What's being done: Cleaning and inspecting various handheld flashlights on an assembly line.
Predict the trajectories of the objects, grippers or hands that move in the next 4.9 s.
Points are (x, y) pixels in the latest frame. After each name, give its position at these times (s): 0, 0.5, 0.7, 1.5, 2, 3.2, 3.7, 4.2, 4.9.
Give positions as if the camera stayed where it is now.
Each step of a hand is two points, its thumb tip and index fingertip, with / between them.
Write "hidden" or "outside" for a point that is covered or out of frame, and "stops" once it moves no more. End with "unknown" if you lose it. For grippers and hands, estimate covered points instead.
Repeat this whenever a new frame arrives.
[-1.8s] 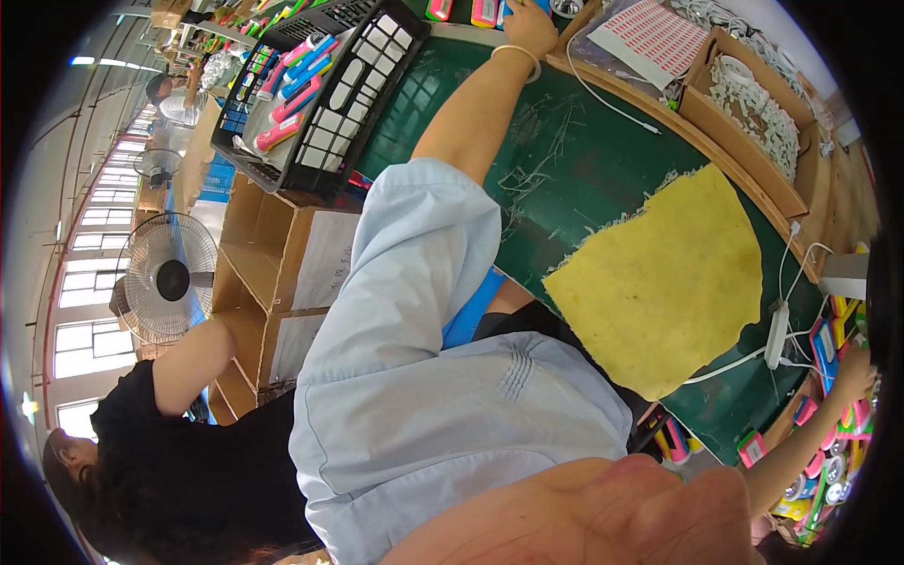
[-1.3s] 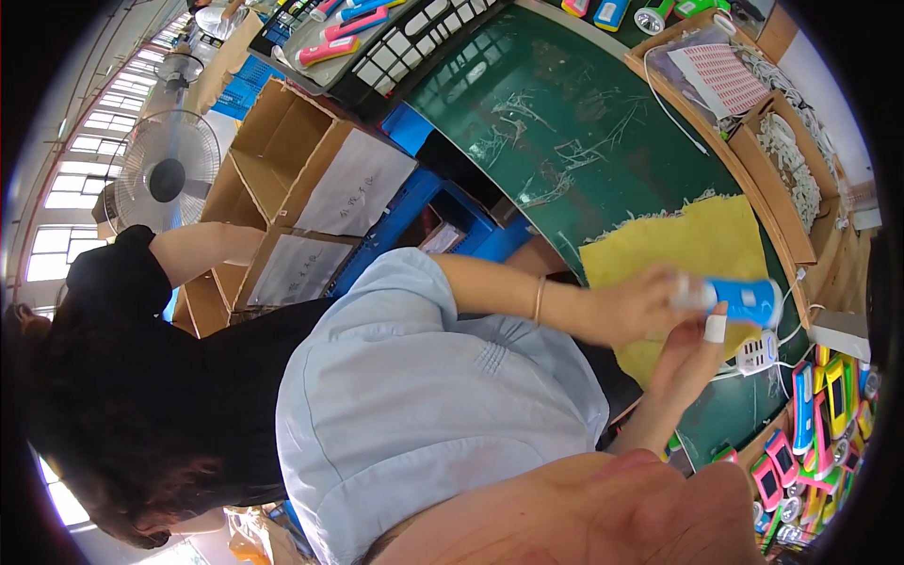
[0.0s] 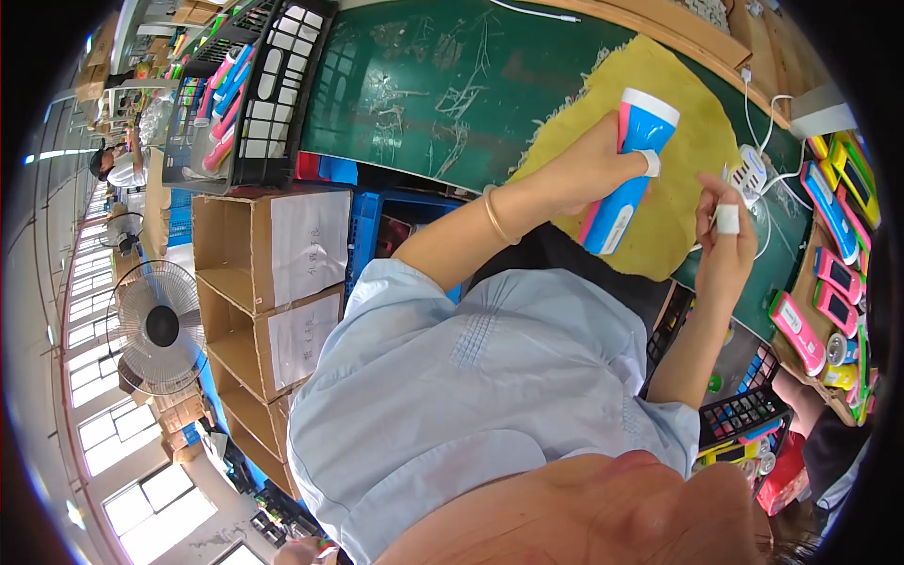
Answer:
blue and pink flashlight: (627, 172) (613, 106) (632, 146) (627, 152) (596, 151) (626, 177) (613, 162) (222, 84) (218, 70)
white charging cable: (740, 212) (731, 218) (739, 219) (738, 213) (685, 254) (735, 223) (733, 217) (745, 212) (734, 236)
left hand: (653, 160)/(650, 145) (649, 113)/(601, 63) (637, 103)/(653, 117) (648, 111)/(648, 120) (539, 74)/(617, 99) (638, 199)/(636, 128) (641, 193)/(616, 129) (228, 71)/(243, 61) outside
right hand: (725, 195)/(704, 178) (692, 197)/(683, 187) (675, 191)/(673, 181) (663, 209)/(658, 192) (596, 293)/(590, 272) (685, 201)/(678, 199) (646, 171)/(654, 170) (705, 194)/(709, 158) (681, 220)/(665, 194)

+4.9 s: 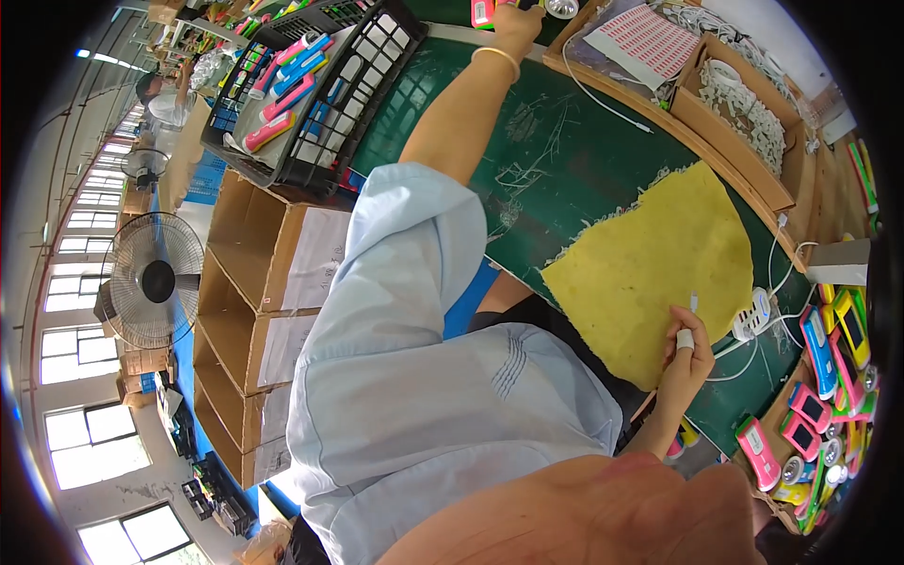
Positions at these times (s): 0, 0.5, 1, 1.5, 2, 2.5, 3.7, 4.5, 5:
blue and yellow flashlight: (527, 4) (696, 426) (619, 295) (434, 322) (423, 303) hidden hidden hidden hidden
pink and yellow flashlight: (506, 3) (506, 3) hidden hidden hidden hidden outside (627, 292) (663, 286)
white charging cable: (726, 349) (725, 356) (715, 349) (733, 340) (731, 345) (723, 349) (719, 356) (703, 366) (704, 363)
left hand: (531, 8)/(520, 5) (613, 324)/(626, 353) (633, 272)/(643, 280) (432, 299)/(448, 308) (402, 287)/(412, 287) (488, 228)/(501, 243) (544, 0)/outside (647, 284)/(654, 271) (690, 254)/(697, 268)
right hand: (683, 336)/(676, 310) (659, 355)/(700, 319) (666, 333)/(670, 310) (700, 333)/(694, 321) (695, 341)/(693, 324) (688, 338)/(682, 328) (680, 334)/(678, 322) (649, 340)/(655, 318) (658, 343)/(658, 332)

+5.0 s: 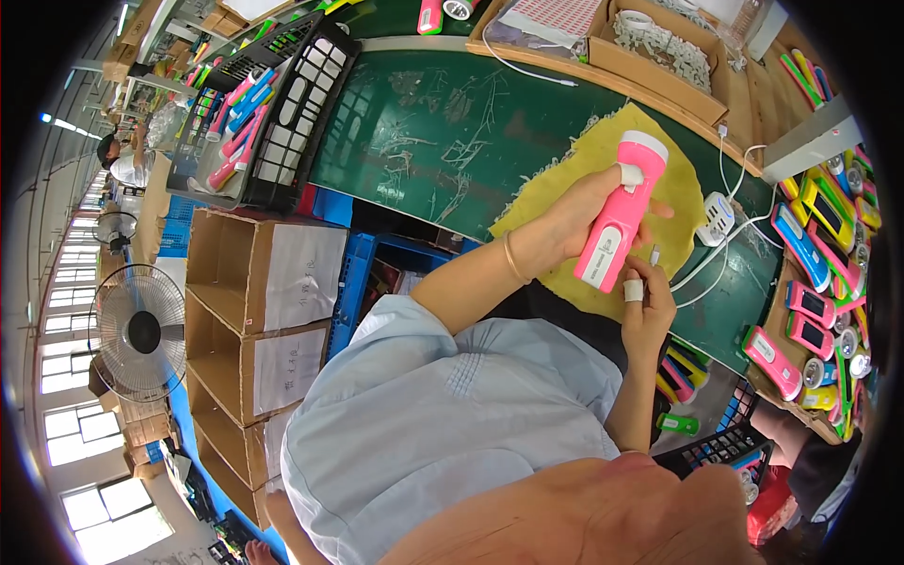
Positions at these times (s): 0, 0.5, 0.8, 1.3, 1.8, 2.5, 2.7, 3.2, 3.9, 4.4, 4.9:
pink and yellow flashlight: (621, 212) (617, 143) (635, 194) (598, 189) (603, 343) (596, 233) (592, 221) (560, 204) (505, 171) (262, 88) hidden
pink and green flashlight: (429, 16) (429, 16) (429, 16) (429, 16) (429, 16) (429, 16) (429, 16) (429, 16) (429, 16) (429, 16) (495, 31)
white charging cable: (686, 280) (708, 259) (712, 255) (684, 272) (670, 279) (697, 254) (696, 260) (669, 255) (673, 251) (703, 262) (692, 253)
left hand: (636, 174)/(650, 188) (627, 147)/(579, 70) (634, 161)/(644, 159) (583, 148)/(629, 163) (615, 347)/(640, 322) (607, 257)/(603, 192) (604, 252)/(598, 185) (574, 227)/(552, 170) (522, 178)/(495, 133) (437, 34)/(413, 27) (486, 66)/(530, 67)
right hand: (635, 274)/(632, 263) (681, 260)/(661, 255) (669, 243)/(663, 236) (589, 311)/(587, 285) (585, 301)/(599, 278) (642, 257)/(638, 259) (620, 240)/(623, 245) (584, 213)/(587, 216) (609, 219)/(602, 221) (660, 239)/(660, 210) (641, 202)/(630, 175)

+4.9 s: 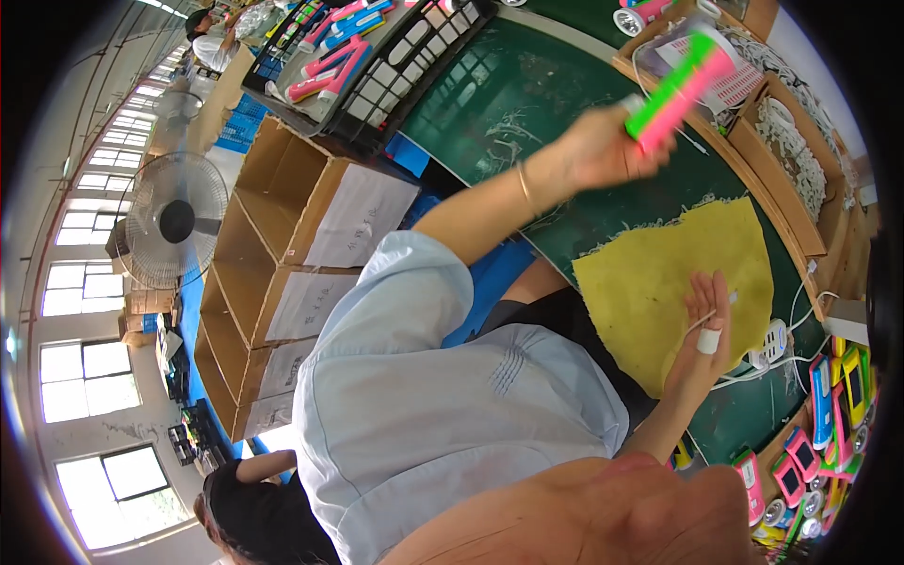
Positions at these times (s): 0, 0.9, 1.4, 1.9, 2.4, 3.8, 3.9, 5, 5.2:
pink and green flashlight: (679, 92) (694, 297) (716, 234) (693, 287) (681, 281) (666, 313) (665, 314) (675, 315) (676, 310)
white charging cable: (734, 377) (714, 375) (755, 368) (748, 369) (695, 381) (737, 371) (736, 372) (714, 367) (729, 371)
left hand: (634, 99)/(676, 123) (729, 277)/(725, 295) (738, 257)/(727, 165) (724, 268)/(722, 279) (709, 255)/(718, 267) (670, 355)/(690, 288) (667, 351)/(686, 289) (669, 342)/(697, 279) (690, 325)/(702, 271)
right hand: (718, 312)/(718, 275) (676, 352)/(690, 335) (731, 372)/(714, 364) (701, 333)/(708, 323) (623, 383)/(628, 362) (686, 345)/(688, 352) (683, 347)/(687, 355) (687, 330)/(690, 343) (702, 364)/(706, 353)

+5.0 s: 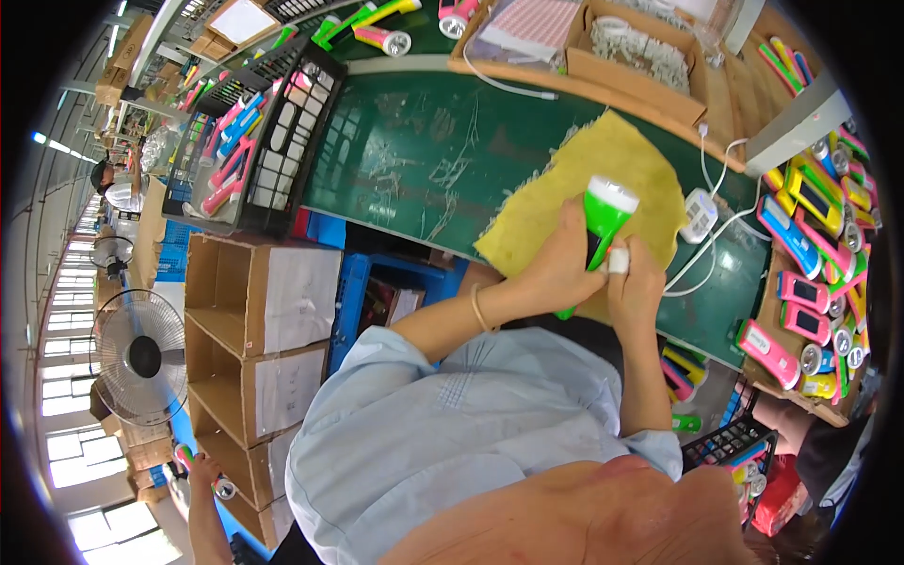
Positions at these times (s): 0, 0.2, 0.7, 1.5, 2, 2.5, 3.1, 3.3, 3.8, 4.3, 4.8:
pink and green flashlight: (596, 240) (593, 235) (592, 225) (574, 207) (600, 213) (849, 256) hidden hidden hidden hidden hidden
pink and yellow flashlight: (379, 38) hidden hidden hidden hidden (407, 31) (480, 147) (567, 235) (566, 224) (586, 215) (563, 168)
white charging cable: (681, 274) (696, 268) (682, 278) (682, 288) (689, 268) (688, 313) (670, 301) (693, 265) (689, 275) (686, 281) (712, 260)
left hand: (603, 265)/(595, 196) (609, 237)/(596, 187) (584, 160)/(597, 170) (493, 143)/(571, 150) (557, 130)/(617, 173) (448, 44)/(427, 22) (471, 114)/(487, 79) (576, 199)/(592, 150) (596, 189)/(608, 192) (614, 176)/(626, 182) (611, 154)/(563, 105)
right hand: (612, 245)/(622, 255) (643, 265)/(641, 253) (592, 245)/(584, 231) (583, 238)/(607, 215) (599, 238)/(591, 225) (840, 232)/(833, 223) (675, 247)/(642, 212) (602, 272)/(592, 255) (622, 269)/(625, 247) (632, 278)/(637, 252) (662, 271)/(649, 264)

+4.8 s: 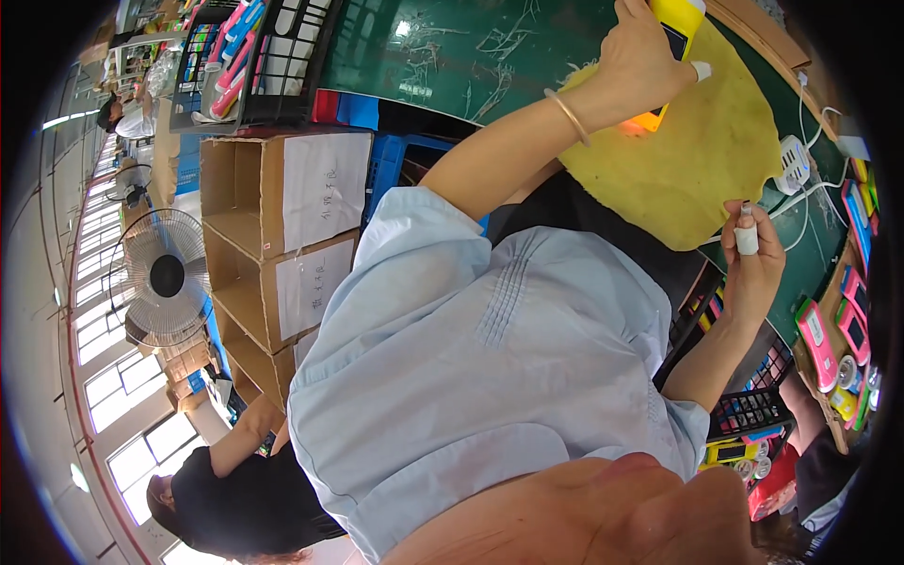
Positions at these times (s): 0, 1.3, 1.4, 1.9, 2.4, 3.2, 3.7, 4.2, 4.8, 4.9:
pink and yellow flashlight: (664, 59) (651, 120) (643, 111) (677, 212) (665, 144) (671, 146) (618, 105) (618, 105) (249, 22) (260, 10)
white charging cable: (774, 212) (719, 236) (720, 236) (739, 227) (755, 221) (766, 213) (762, 219) (744, 216) (756, 229) (759, 233)
left hand: (703, 64)/outside (615, 39)/(676, 82) (603, 39)/(669, 75) (673, 248)/(697, 178) (691, 186)/(671, 113) (690, 184)/(670, 111) (639, 83)/(638, 77) (556, 5)/(613, 40) (273, 9)/(233, 29) outside/(251, 2)
right hand: (744, 215)/(729, 200) (650, 262)/(645, 242) (643, 266)/(647, 240) (678, 210)/(690, 168) (712, 208)/(702, 203) (703, 168)/(707, 166) (719, 206)/(705, 163) (675, 158)/(659, 139) (685, 175)/(672, 156) (686, 179)/(675, 160)

